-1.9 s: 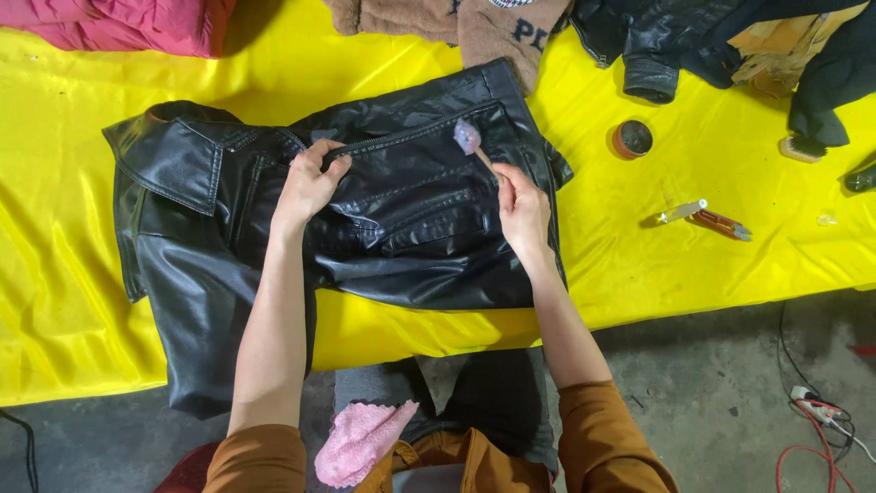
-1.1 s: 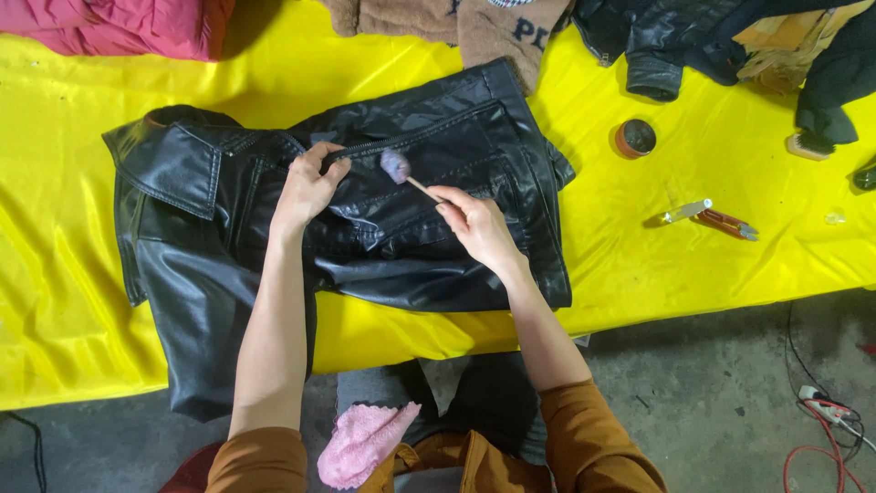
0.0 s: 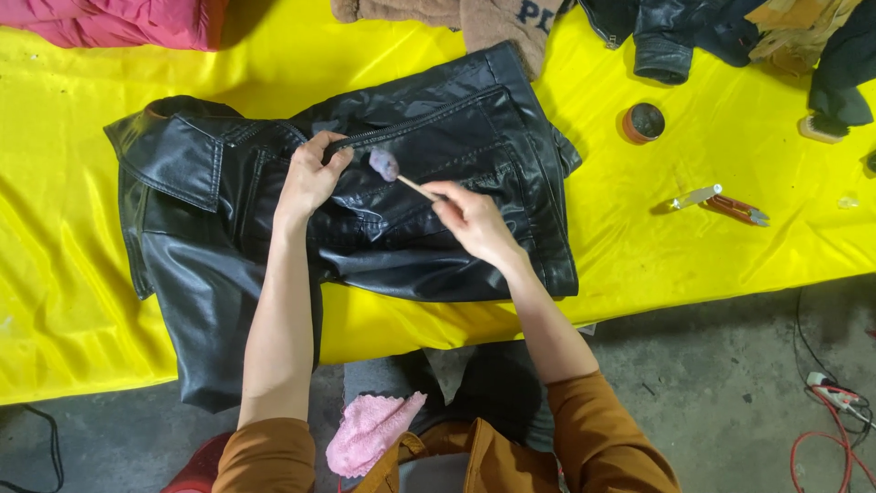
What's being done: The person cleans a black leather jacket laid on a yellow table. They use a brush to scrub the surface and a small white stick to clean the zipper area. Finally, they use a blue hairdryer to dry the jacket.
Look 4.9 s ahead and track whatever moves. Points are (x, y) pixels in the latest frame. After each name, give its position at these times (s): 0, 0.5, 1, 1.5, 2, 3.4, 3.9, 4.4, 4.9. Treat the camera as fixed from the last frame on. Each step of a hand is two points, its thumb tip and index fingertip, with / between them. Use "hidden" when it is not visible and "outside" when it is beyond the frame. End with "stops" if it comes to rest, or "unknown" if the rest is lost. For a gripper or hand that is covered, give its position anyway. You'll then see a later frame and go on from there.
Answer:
wooden-handled brush with fluffy purple head: (405, 179) (495, 150) (489, 141) (453, 139) (440, 162) (394, 169) (430, 171) (392, 193) (494, 146)
right hand: (443, 205)/(427, 187) (513, 189)/(499, 170) (509, 172)/(494, 156) (476, 170)/(465, 154) (480, 183)/(466, 171) (429, 194)/(417, 180) (456, 203)/(441, 190) (433, 217)/(419, 204) (513, 182)/(506, 166)

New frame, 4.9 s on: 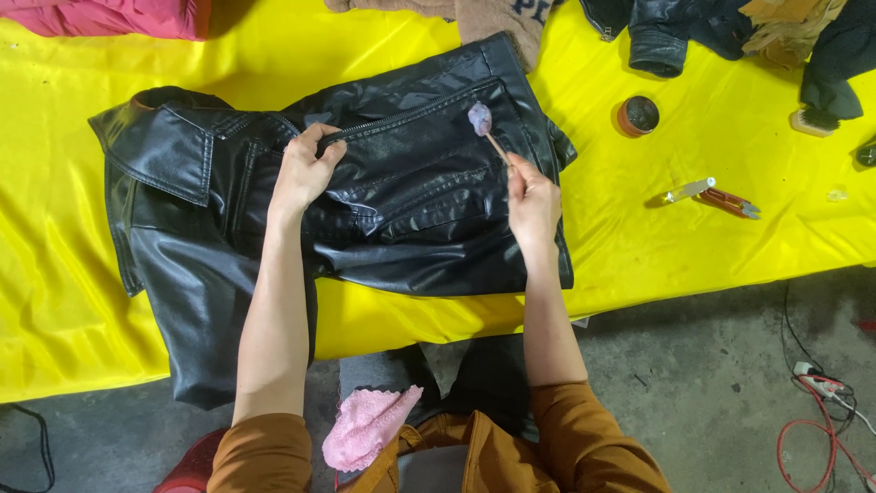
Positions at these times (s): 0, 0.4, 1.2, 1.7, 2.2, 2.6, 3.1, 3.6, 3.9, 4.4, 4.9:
wooden-handled brush with fluffy purple head: (491, 140) (478, 149) (425, 149) (424, 140) (480, 126) (449, 132) (474, 130) (474, 144) (469, 150) (494, 136) (531, 112)
right hand: (511, 175)/(503, 159) (506, 179)/(492, 164) (459, 175)/(447, 161) (454, 168)/(444, 154) (494, 157)/(485, 143) (469, 165)/(461, 154) (487, 162)/(481, 150) (489, 182)/(482, 170) (492, 182)/(484, 171) (509, 169)/(501, 157) (549, 153)/(545, 136)

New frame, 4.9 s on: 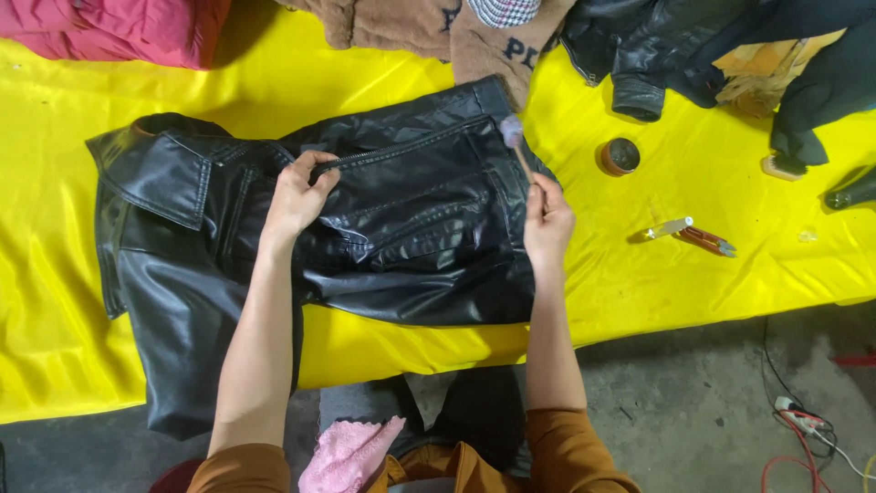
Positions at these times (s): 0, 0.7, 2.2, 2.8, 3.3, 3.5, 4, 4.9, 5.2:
wooden-handled brush with fluffy purple head: (519, 152) (393, 188) (472, 181) (460, 185) (462, 159) (396, 180) (424, 180) (441, 197) (450, 197)
right hand: (535, 190)/(531, 175) (421, 217)/(413, 205) (486, 219)/(479, 204) (482, 219)/(471, 204) (477, 194)/(467, 180) (433, 208)/(421, 195) (451, 206)/(443, 195) (475, 217)/(468, 205) (486, 216)/(479, 203)

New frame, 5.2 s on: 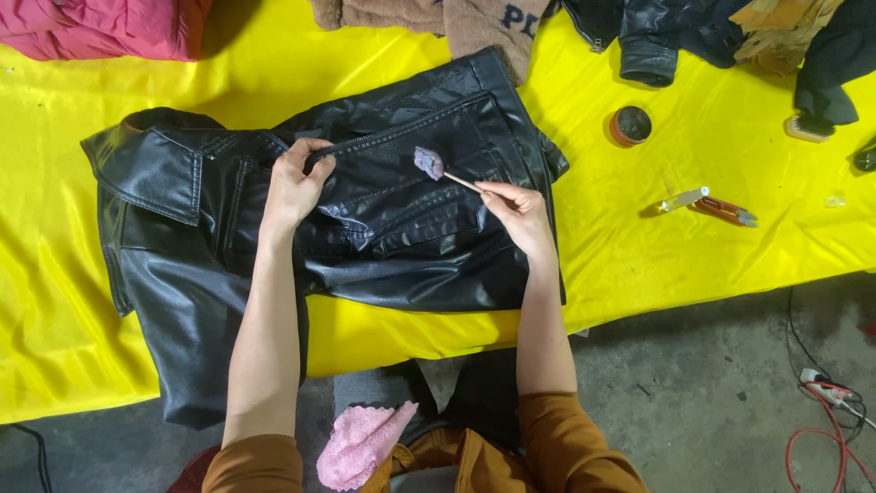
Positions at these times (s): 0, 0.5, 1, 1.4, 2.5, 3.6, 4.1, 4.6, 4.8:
wooden-handled brush with fluffy purple head: (450, 177) (455, 172) (603, 147) (637, 143) (620, 152) stops
small clear spray bottle with white top: (683, 199) (683, 199) (683, 199) (683, 199) hidden (460, 124) (411, 122) (434, 132) (436, 131)
right hand: (489, 194)/(481, 181) (495, 188)/(488, 176) (609, 178)/(606, 162) (631, 174)/(636, 158) (679, 184)/(712, 163) (449, 131)/(454, 115) (390, 130)/(393, 114) (407, 131)/(407, 126) (445, 138)/(443, 137)

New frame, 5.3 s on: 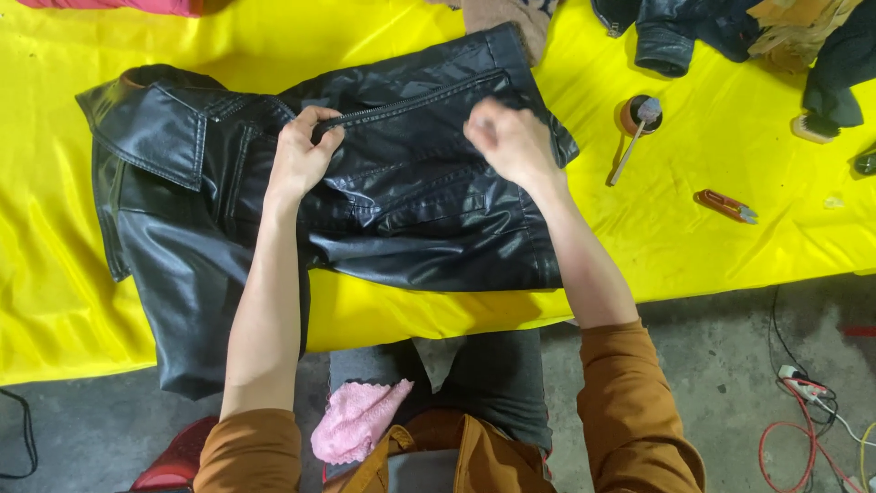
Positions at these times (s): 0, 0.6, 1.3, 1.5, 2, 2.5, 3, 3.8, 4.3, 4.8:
small clear spray bottle with white top: (457, 101) (459, 98) (446, 112) (591, 119) (693, 180) (692, 185) (713, 212) (705, 177) (705, 182) (694, 187)
right hand: (479, 105)/(485, 99) (441, 97)/(444, 95) (439, 113)/(434, 95) (594, 117)/(596, 102) (687, 169)/(713, 163) (685, 177)/(725, 160) (703, 200)/(743, 188) (706, 169)/(726, 157) (692, 172)/(749, 158) (700, 165)/(769, 162)

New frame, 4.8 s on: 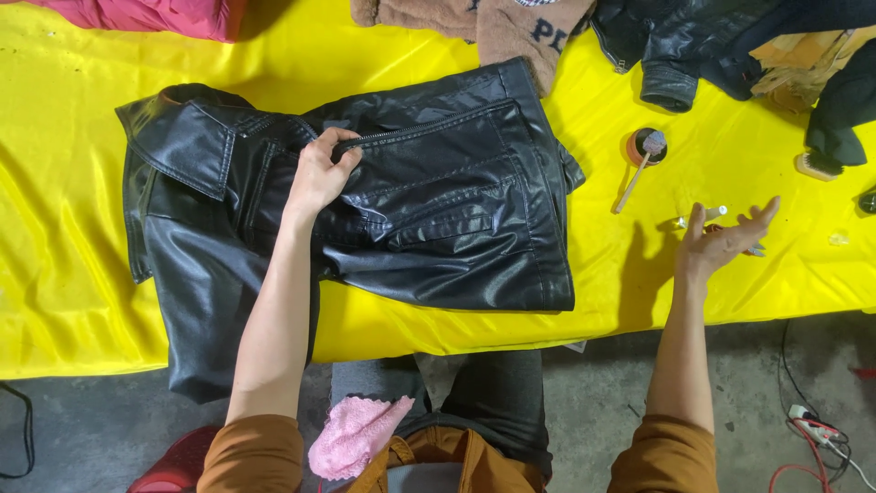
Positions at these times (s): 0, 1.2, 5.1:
left hand: (358, 148)/(358, 138) (348, 132)/(339, 107) unknown
right hand: (703, 197)/(771, 197) (340, 216)/(357, 175) (339, 214)/(355, 173)

